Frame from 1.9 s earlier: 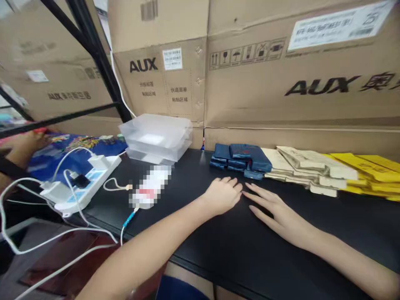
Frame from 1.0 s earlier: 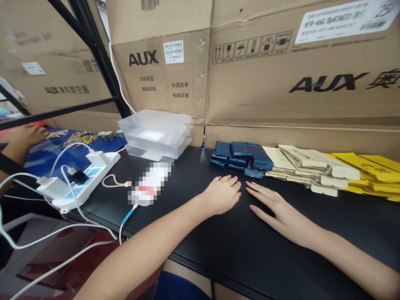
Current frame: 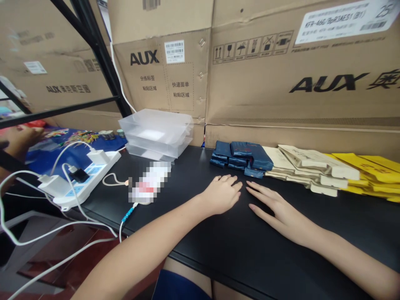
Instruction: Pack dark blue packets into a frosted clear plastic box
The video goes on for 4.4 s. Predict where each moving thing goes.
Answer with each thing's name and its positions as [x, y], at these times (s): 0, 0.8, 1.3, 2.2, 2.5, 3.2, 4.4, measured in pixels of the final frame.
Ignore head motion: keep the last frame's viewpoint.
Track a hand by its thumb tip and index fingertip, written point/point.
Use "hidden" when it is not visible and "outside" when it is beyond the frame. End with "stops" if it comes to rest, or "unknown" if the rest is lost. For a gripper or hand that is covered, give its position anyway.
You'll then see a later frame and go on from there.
frosted clear plastic box: [156, 127] [156, 127] [156, 127] [156, 127] [155, 125] [163, 124] [247, 187]
left hand: [240, 193]/[241, 184] [240, 192]/[241, 183] [207, 139]/[209, 140] [177, 141]/[170, 125] [176, 139]/[175, 132] [185, 141]/[190, 141] [293, 266]/[280, 261]

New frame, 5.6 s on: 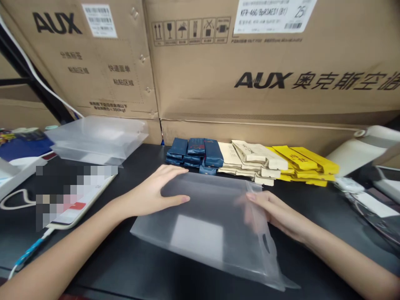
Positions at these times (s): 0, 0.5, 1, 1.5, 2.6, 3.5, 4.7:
frosted clear plastic box: [206, 223] [204, 226] [202, 218] [200, 218] [202, 234] [189, 203] [203, 234]
left hand: [185, 198]/[190, 172] [188, 205]/[191, 177] [190, 201]/[187, 175] [189, 199]/[186, 175] [190, 207]/[192, 181] [184, 186]/[180, 171] [192, 203]/[192, 181]
right hand: [243, 193]/[236, 208] [237, 203]/[265, 215] [250, 185]/[246, 195] [253, 189]/[245, 178] [247, 188]/[248, 190] [242, 224]/[237, 216] [251, 231]/[256, 189]

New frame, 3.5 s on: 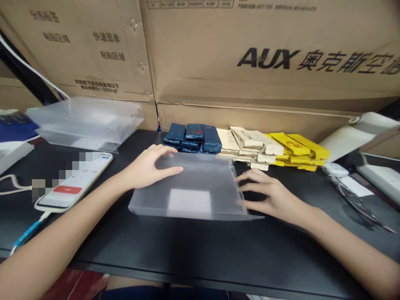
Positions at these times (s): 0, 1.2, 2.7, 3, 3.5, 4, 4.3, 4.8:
frosted clear plastic box: [189, 185] [204, 211] [211, 229] [211, 221] [199, 195] [195, 194] [194, 193] [193, 185]
left hand: [183, 170]/[179, 155] [192, 186]/[191, 165] [198, 191]/[202, 171] [194, 185]/[196, 167] [180, 161]/[180, 159] [178, 162]/[178, 158] [178, 161]/[179, 158] [176, 159]/[177, 156]
right hand: [239, 204]/[235, 198] [248, 209]/[255, 170] [276, 217]/[252, 209] [276, 200]/[255, 196] [255, 184]/[262, 190] [278, 240]/[272, 228] [275, 250]/[267, 224] [240, 210]/[267, 214]

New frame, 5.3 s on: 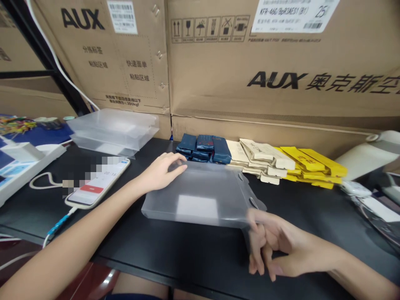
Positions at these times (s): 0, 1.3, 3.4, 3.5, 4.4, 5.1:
frosted clear plastic box: [200, 194] [207, 191] [219, 209] [217, 211] [221, 218] [221, 218]
left hand: [186, 167]/[187, 163] [186, 158]/[188, 154] [187, 164]/[193, 159] [189, 162]/[193, 158] [175, 156]/[180, 146] [177, 159]/[184, 150]
right hand: [266, 273]/[257, 236] [255, 212]/[261, 217] [264, 177]/[265, 182] [267, 176]/[270, 187] [271, 174]/[272, 188] [270, 174]/[270, 187]

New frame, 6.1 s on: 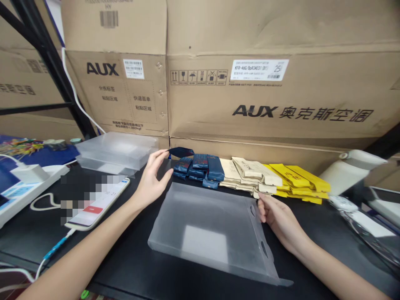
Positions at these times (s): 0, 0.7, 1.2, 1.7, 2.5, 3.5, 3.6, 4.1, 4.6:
frosted clear plastic box: [210, 229] [210, 229] [210, 229] [210, 229] [210, 229] [197, 220] [196, 218] [193, 210] [192, 210]
dark blue packet: [181, 152] [205, 218] [218, 200] [221, 210] [224, 223] [253, 194] [251, 194] [252, 196] [255, 200]
left hand: [172, 169]/[172, 152] [191, 193]/[181, 190] [197, 200]/[191, 200] [200, 198]/[189, 197] [204, 225]/[211, 202] [192, 202]/[194, 192] [191, 201]/[194, 192] [191, 202]/[192, 184] [192, 203]/[193, 187]
right hand: [256, 192]/[260, 206] [263, 198]/[265, 213] [264, 205]/[265, 214] [251, 234]/[254, 206] [247, 242]/[241, 214] [268, 187]/[259, 189] [265, 186]/[257, 190] [258, 190]/[262, 196] [257, 191]/[261, 194]

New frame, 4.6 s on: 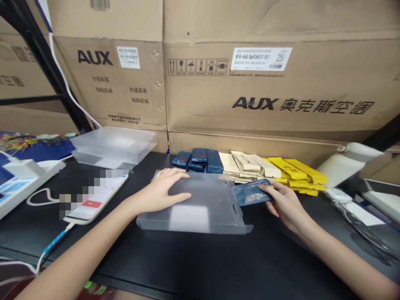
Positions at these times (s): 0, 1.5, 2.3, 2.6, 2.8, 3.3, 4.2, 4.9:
frosted clear plastic box: [191, 202] [196, 202] [227, 233] [243, 247] [251, 248] [256, 252] [263, 260] [263, 263]
dark blue packet: [253, 193] [235, 204] [218, 217] [220, 213] [223, 212] [217, 233] [206, 246] [205, 249]
left hand: [190, 195]/[191, 180] [174, 182]/[172, 172] [188, 205]/[192, 184] [199, 219]/[206, 191] [207, 219]/[212, 192] [210, 224]/[216, 197] [216, 233]/[223, 201] [216, 233]/[224, 202]
right hand: [256, 184]/[259, 187] [241, 207]/[232, 195] [234, 223]/[221, 210] [232, 221]/[224, 204] [233, 215]/[227, 208] [225, 262]/[216, 228] [231, 299]/[209, 259] [223, 282]/[201, 260]

